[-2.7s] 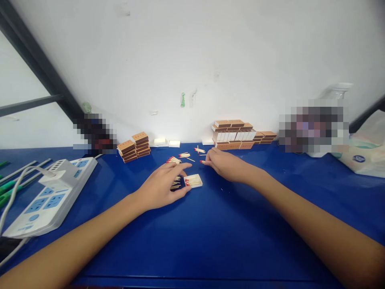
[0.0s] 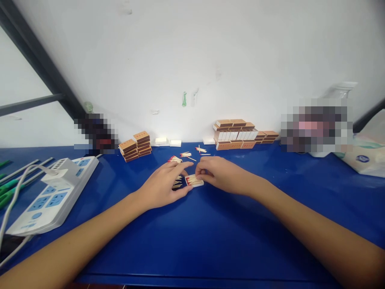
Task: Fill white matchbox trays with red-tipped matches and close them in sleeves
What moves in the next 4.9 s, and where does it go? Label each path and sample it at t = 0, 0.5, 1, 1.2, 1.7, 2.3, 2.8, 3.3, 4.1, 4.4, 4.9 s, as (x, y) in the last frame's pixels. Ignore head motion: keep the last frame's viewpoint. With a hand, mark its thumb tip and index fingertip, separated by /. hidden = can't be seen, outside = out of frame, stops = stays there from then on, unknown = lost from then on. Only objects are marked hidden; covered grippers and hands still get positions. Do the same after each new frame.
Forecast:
small bunch of red-tipped matches: (202, 149) (202, 149) (202, 149) (202, 149) (202, 149) (202, 149) (202, 149) (200, 150) (198, 155) stops
right hand: (201, 174)/(200, 179) (200, 177)/(202, 180) (198, 177)/(198, 181) (197, 181)/(194, 184) (194, 183)/(196, 187) (197, 178)/(199, 181) (208, 152)/(207, 152) (203, 152)/(199, 148) (204, 155)/(205, 156) (206, 157)/(208, 158) (205, 158)/(207, 161)

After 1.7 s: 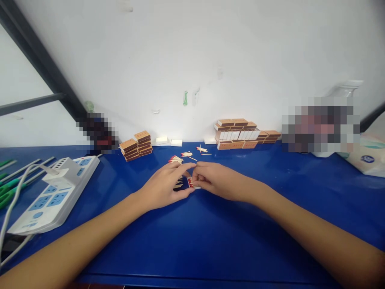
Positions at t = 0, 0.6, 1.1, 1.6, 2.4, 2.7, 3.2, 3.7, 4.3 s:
small bunch of red-tipped matches: (202, 149) (202, 149) (202, 149) (201, 150) (199, 155) stops
right hand: (195, 183)/(197, 187) (198, 178)/(200, 181) (209, 152)/(208, 152) (204, 152)/(200, 148) (205, 155)/(206, 156) (207, 157)/(209, 158) (206, 158)/(208, 161) (200, 175)/(198, 178) (196, 175)/(199, 175)

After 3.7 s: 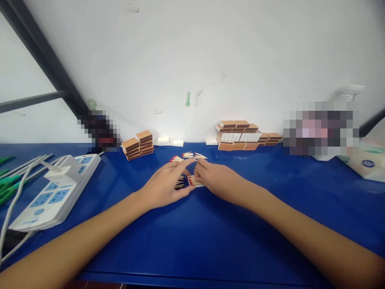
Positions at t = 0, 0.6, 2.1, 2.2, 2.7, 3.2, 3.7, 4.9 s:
small bunch of red-tipped matches: (201, 156) (201, 156) (204, 162) (205, 162) (206, 165) (203, 168) (198, 179) hidden
right hand: (202, 176)/(200, 178) (198, 175)/(200, 175) (204, 161)/(208, 163) (205, 163)/(209, 164) (208, 164)/(212, 168) (204, 168)/(208, 171) (206, 177)/(204, 180) (204, 178)/(205, 181)

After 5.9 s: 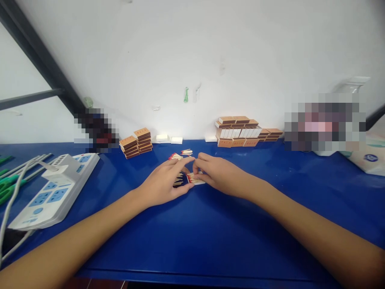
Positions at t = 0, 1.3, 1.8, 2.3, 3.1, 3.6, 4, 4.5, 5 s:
white matchbox tray: (196, 179) (196, 179) (196, 176) (192, 168) (189, 160) (193, 174) (194, 176) stops
left hand: (192, 185)/(197, 160) (192, 185)/(198, 160) (192, 182)/(197, 156) (188, 174)/(187, 145) (186, 169)/(181, 144) (191, 179)/(193, 152) (192, 182)/(195, 153) (192, 183)/(197, 154) (191, 184)/(196, 157)
right hand: (197, 174)/(197, 175) (197, 177)/(197, 181) (201, 168)/(193, 168) (194, 157)/(193, 160) (205, 161)/(208, 161) (197, 170)/(200, 174) (196, 173)/(196, 176) (196, 174)/(197, 176) (198, 162)/(202, 163)

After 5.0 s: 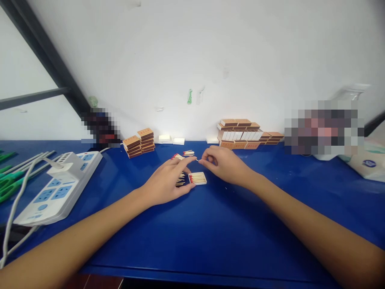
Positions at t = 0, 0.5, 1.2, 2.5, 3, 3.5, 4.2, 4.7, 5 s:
small bunch of red-tipped matches: (189, 153) (189, 153) (187, 153) (192, 159) (194, 177) (196, 178) hidden hidden hidden
left hand: (193, 185)/(199, 159) (191, 181)/(197, 156) (192, 184)/(196, 166) (194, 188)/(191, 182) (194, 186)/(192, 173) (194, 186)/(196, 170) (195, 187)/(199, 164) stops
right hand: (200, 163)/(204, 165) (201, 158)/(204, 161) (189, 156)/(189, 153) (192, 158)/(196, 160) (197, 175)/(201, 179) (199, 175)/(202, 179) (196, 178)/(199, 180) (200, 166)/(200, 168) (198, 160)/(200, 163)

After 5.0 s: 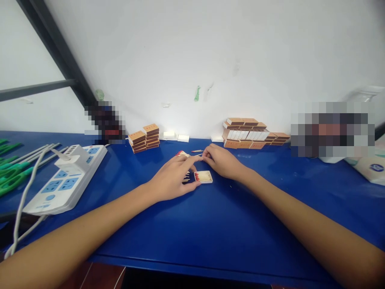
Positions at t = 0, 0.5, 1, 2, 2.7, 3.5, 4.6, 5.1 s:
white matchbox tray: (203, 177) (202, 174) (202, 176) (203, 174) (202, 174) (203, 176) (198, 164) (197, 162)
brown matchbox sleeve: (281, 135) (281, 135) (281, 135) (281, 135) (281, 135) (284, 132) (220, 158) (213, 161)
single red-tipped match: (202, 158) (202, 170) hidden hidden hidden hidden hidden hidden
left hand: (199, 183)/(205, 161) (199, 180)/(202, 157) (198, 181)/(203, 159) (199, 179)/(204, 156) (198, 181)/(202, 158) (200, 184)/(199, 171) (195, 171)/(193, 163) (193, 169)/(192, 160)
right hand: (203, 158)/(204, 160) (208, 167)/(210, 172) (202, 158)/(201, 157) (205, 170)/(204, 173) (231, 143)/(233, 147) (281, 132)/(287, 134) (217, 162)/(220, 156) (211, 171)/(209, 160)

